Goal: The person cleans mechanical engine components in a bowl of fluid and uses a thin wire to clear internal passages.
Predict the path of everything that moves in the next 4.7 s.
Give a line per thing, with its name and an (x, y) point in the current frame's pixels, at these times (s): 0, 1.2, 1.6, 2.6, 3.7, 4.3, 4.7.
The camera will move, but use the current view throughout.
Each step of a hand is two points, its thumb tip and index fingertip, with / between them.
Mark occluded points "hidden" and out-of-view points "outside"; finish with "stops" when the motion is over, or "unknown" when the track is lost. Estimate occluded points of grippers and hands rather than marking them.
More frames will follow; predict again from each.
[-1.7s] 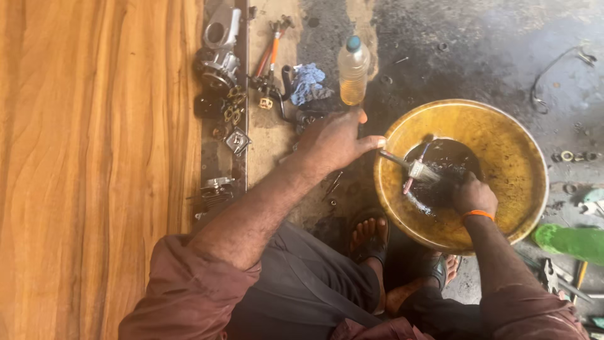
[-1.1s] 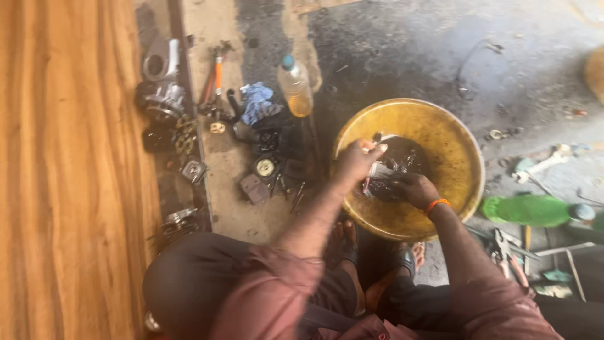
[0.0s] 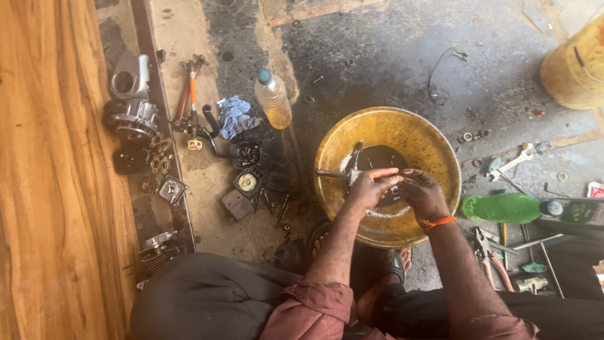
small metal engine parts: (394, 180) (374, 191) hidden hidden (397, 182) (396, 182) (405, 190)
left hand: (398, 183)/(396, 172) (373, 174)/(372, 186) (367, 170)/(362, 178) (382, 177)/(380, 195) (396, 164)/(402, 171) (400, 169)/(398, 176) (410, 177)/(403, 191)
right hand: (404, 181)/(404, 174) (393, 189)/(395, 184) (389, 184)/(388, 179) (395, 179)/(395, 176) (412, 185)/(407, 176) (403, 197)/(398, 178) (410, 191)/(405, 185)

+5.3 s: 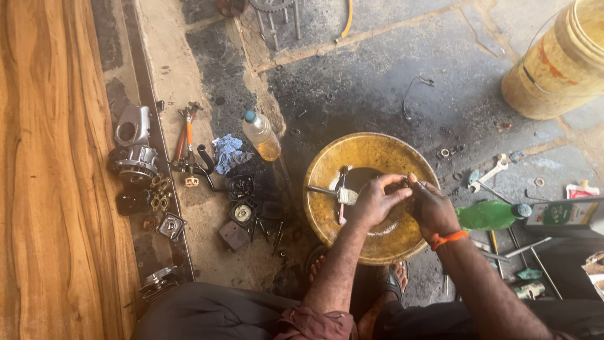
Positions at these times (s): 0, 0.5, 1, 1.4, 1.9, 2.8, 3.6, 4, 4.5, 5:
small metal engine parts: (404, 185) (389, 188) (400, 179) (397, 186) (398, 186) (383, 183) (392, 187) (386, 189) hidden hidden
thin metal wire: (415, 184) (416, 177) (417, 170) hidden hidden hidden hidden hidden hidden hidden
left hand: (411, 194)/(403, 180) (388, 173)/(390, 191) (399, 173)/(403, 168) (395, 171)/(394, 177) (388, 169)/(396, 176) (374, 165)/(385, 169) (387, 174)/(388, 176) (385, 174)/(387, 179) (358, 185)/(357, 190) (353, 185)/(353, 187)
right hand: (415, 179)/(408, 182) (394, 195)/(396, 180) (413, 175)/(405, 177) (405, 176)/(399, 185) (403, 177)/(404, 181) (383, 199)/(385, 190) (409, 179)/(403, 180) (397, 190)/(397, 175) (390, 192)/(390, 192) (379, 202)/(384, 195)

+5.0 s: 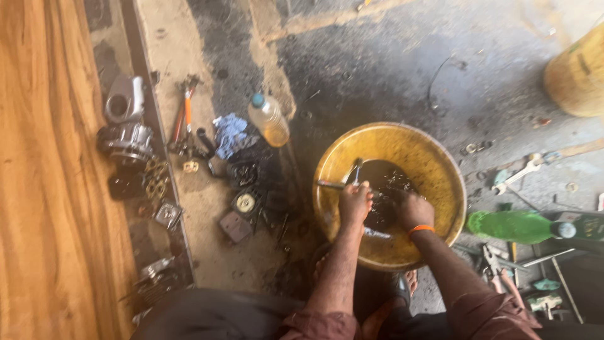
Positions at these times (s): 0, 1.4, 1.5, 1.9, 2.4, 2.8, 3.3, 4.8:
left hand: (367, 184)/(366, 185) (369, 179)/(367, 184) (369, 179)/(366, 184) (370, 180)/(368, 184) (370, 181)/(369, 186) (369, 183)/(368, 189) (367, 182)/(368, 186) (377, 194)/(376, 187)
right hand: (392, 202)/(398, 195) (398, 211)/(402, 208) (394, 210)/(398, 205) (400, 209)/(402, 205) (401, 209)/(405, 206) (407, 206)/(403, 203) (407, 216)/(403, 201) (423, 186)/(410, 182)

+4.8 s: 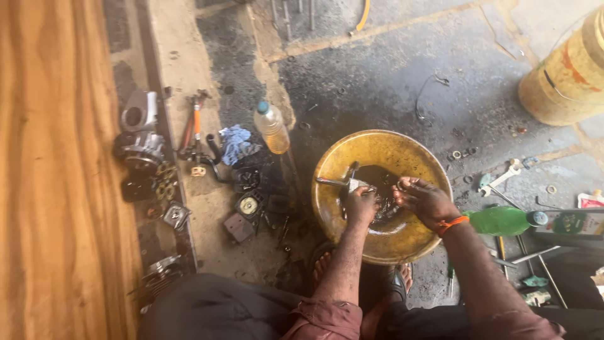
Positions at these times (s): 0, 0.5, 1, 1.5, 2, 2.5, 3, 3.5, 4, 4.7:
small metal engine parts: (376, 199) (375, 202) (371, 203) (384, 197) (355, 199) (365, 201) (381, 208) (365, 198) (349, 188) (357, 196)
left hand: (372, 194)/(370, 188) (374, 190)/(376, 193) (371, 187)/(375, 188) (383, 205)/(383, 201) (365, 194)/(360, 195) (354, 184)/(370, 184) (381, 193)/(390, 194) (356, 185)/(363, 196) (341, 168)/(351, 177) (349, 183)/(354, 189)
right hand: (412, 184)/(401, 181) (437, 188)/(427, 177) (399, 201)/(396, 197) (390, 190)/(386, 192) (393, 211)/(396, 212) (389, 196)/(389, 196) (411, 195)/(406, 189) (400, 188)/(404, 182) (357, 213)/(359, 207) (354, 168)/(364, 164)

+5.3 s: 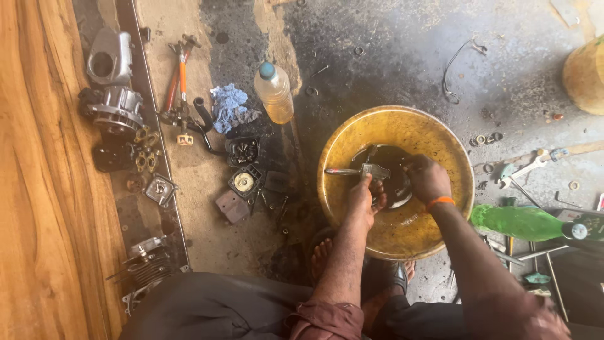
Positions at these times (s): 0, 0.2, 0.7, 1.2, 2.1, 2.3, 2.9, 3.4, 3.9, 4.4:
paintbrush with dark handle: (361, 171) (361, 171) (361, 171) (361, 171) (376, 182) (380, 185) (401, 219) stops
toothbrush: (367, 158) (367, 158) (367, 158) (367, 158) (364, 194) (363, 195) (406, 158) (413, 188) (408, 186) (403, 187)
small metal engine parts: (376, 194) (378, 191) (379, 195) (399, 195) (358, 169) (356, 167) (360, 173) (380, 188) (386, 185) (384, 183)
left hand: (368, 175)/(379, 183) (374, 176)/(384, 181) (382, 179)/(384, 182) (399, 194)/(399, 187) (359, 165)/(359, 162) (356, 162)/(355, 159) (362, 162)/(366, 159) (378, 176)/(385, 176) (384, 178)/(392, 174) (384, 173)/(395, 172)
right hand: (406, 168)/(406, 160) (409, 177)/(403, 169) (404, 204)/(401, 188) (406, 197)/(409, 186) (368, 169)/(371, 166) (371, 164)/(375, 163) (405, 155)/(399, 154) (415, 194)/(416, 194) (415, 200)/(414, 195) (411, 203)/(414, 196)

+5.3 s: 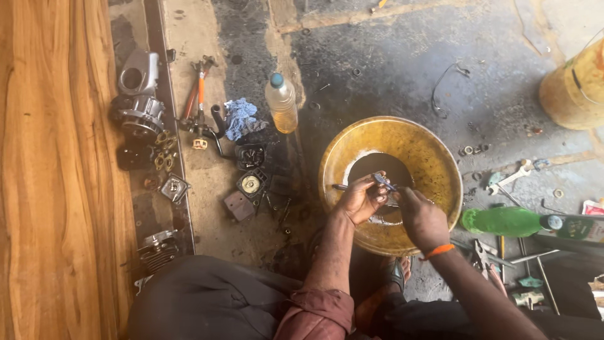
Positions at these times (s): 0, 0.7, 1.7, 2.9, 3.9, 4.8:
toothbrush: (393, 188) (400, 178) (392, 189) (402, 185) (415, 172) (389, 194)
right hand: (401, 199)/(402, 195) (396, 191)/(400, 183) (397, 197)/(400, 198) (409, 198)/(410, 198) (404, 183)/(404, 187) (404, 197)/(403, 197)

